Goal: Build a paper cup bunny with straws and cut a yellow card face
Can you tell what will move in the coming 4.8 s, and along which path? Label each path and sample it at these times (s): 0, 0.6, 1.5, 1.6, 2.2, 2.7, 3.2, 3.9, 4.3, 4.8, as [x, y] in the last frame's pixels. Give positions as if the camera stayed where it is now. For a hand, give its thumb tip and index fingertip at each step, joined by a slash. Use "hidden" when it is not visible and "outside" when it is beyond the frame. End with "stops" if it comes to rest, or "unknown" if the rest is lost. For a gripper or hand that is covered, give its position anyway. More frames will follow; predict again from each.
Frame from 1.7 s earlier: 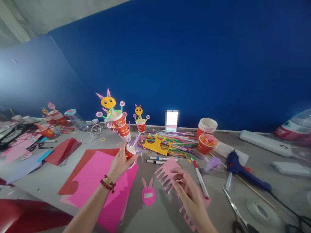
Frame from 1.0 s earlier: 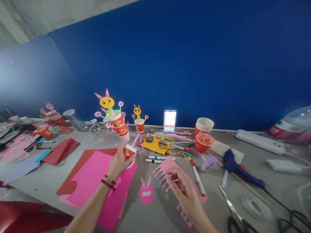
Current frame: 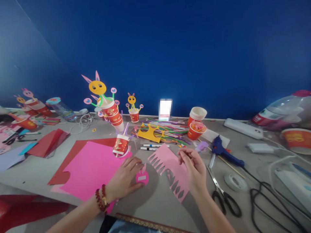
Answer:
left hand: [144, 182]/[145, 168] [142, 180]/[143, 171] [141, 180]/[142, 171] [141, 180]/[142, 171] [141, 180]/[142, 171] [140, 180]/[140, 171] [131, 163]/[136, 165] [136, 166]/[136, 168] [136, 176]/[136, 177] [133, 202]/[142, 189]
right hand: [181, 152]/[179, 151] [158, 168]/[156, 172] [156, 170]/[155, 173] [156, 170]/[154, 174] [155, 172]/[154, 176] [154, 175]/[152, 176] [154, 175]/[152, 176] [154, 175]/[152, 177] [154, 175]/[151, 176] [151, 170]/[148, 164]

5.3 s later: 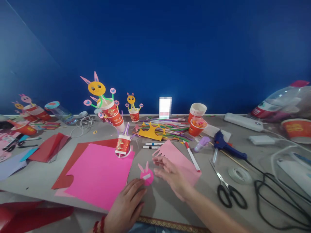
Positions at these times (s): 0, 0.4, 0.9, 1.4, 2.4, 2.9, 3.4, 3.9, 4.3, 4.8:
pink card bunny face: [147, 177] [146, 177] [154, 166] [162, 158] stops
left hand: [139, 202]/[148, 192] [141, 201]/[149, 192] [145, 171]/[145, 162] [159, 157]/[157, 162] [158, 157]/[155, 163] [159, 158]/[160, 165] [158, 160]/[160, 166] [158, 161]/[159, 166] [158, 161]/[159, 167] [158, 161]/[158, 169]
right hand: [153, 169]/[152, 161] [150, 173]/[149, 163] [159, 163]/[158, 146] [164, 156]/[165, 146] [167, 156]/[165, 156] [165, 161]/[160, 160] [165, 160]/[160, 160] [164, 162]/[160, 160] stops

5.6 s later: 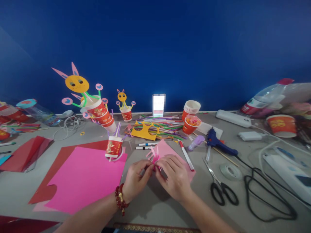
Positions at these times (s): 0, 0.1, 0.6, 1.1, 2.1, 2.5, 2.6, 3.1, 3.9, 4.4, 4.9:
red paper cup with purple straws: [114, 148] [114, 148] [114, 148] [114, 148] [114, 147] [128, 157] [137, 163] [154, 179] [158, 183] stops
pink card bunny face: [156, 162] [156, 162] [152, 159] [147, 169] [157, 157] [161, 155] [164, 154] [175, 146] [168, 146] [166, 148] [166, 149]
left hand: [152, 165]/[153, 172] [152, 165]/[153, 172] [146, 155]/[148, 162] [152, 166]/[152, 178] [116, 145]/[107, 136] [134, 158]/[128, 146] [144, 165]/[137, 150] [158, 176]/[157, 163] [161, 179]/[159, 165] stops
right hand: [158, 166]/[155, 168] [158, 166]/[156, 169] [175, 149]/[171, 146] [155, 164]/[156, 166] [166, 155]/[166, 160] [170, 154]/[171, 157] [174, 153]/[174, 156] [183, 147]/[183, 151] [175, 146]/[177, 152] [173, 147]/[176, 152] [172, 147]/[176, 153]

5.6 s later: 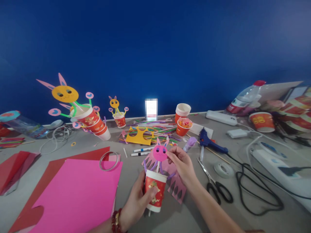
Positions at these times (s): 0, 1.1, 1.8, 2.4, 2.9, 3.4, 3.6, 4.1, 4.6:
pink card bunny face: [160, 153] [160, 153] [181, 148] [166, 155] [162, 154] stops
right hand: [166, 151]/[170, 157] [165, 151]/[169, 157] [180, 152]/[181, 155] [171, 152]/[173, 156] [168, 152]/[171, 158] [166, 153]/[169, 158] [165, 154]/[169, 157] [167, 153]/[170, 154] [164, 154]/[168, 157]

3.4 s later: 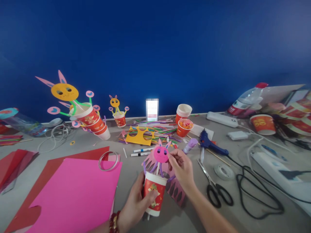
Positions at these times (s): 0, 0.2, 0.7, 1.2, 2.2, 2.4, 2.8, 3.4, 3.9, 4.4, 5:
right hand: [167, 154]/[170, 160] [166, 155]/[170, 159] [168, 154]/[171, 155] [164, 156]/[168, 159] [163, 155]/[168, 159] [163, 156]/[167, 160] stops

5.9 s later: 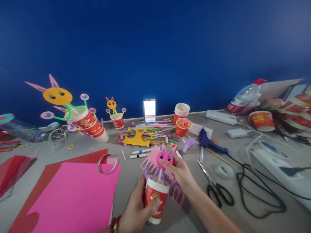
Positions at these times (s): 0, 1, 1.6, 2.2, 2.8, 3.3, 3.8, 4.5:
red paper cup with purple straws: [156, 201] [156, 201] [157, 202] [157, 202] [157, 203] [157, 202] [157, 202] [143, 186]
pink card bunny face: [165, 161] [165, 161] [165, 161] [166, 161] [165, 162] [165, 161] [165, 161] [146, 148]
left hand: [158, 198]/[155, 174] [159, 200]/[156, 175] [159, 200]/[156, 174] [159, 199]/[156, 174] [159, 201]/[156, 175] [159, 201]/[156, 175] [159, 201]/[156, 174] [143, 180]/[144, 169]
right hand: [159, 161]/[159, 161] [161, 158]/[161, 163] [159, 162]/[161, 164] [159, 162]/[162, 166] [162, 157]/[166, 167] [159, 162]/[163, 170] [159, 162]/[162, 169] [177, 148]/[173, 158]

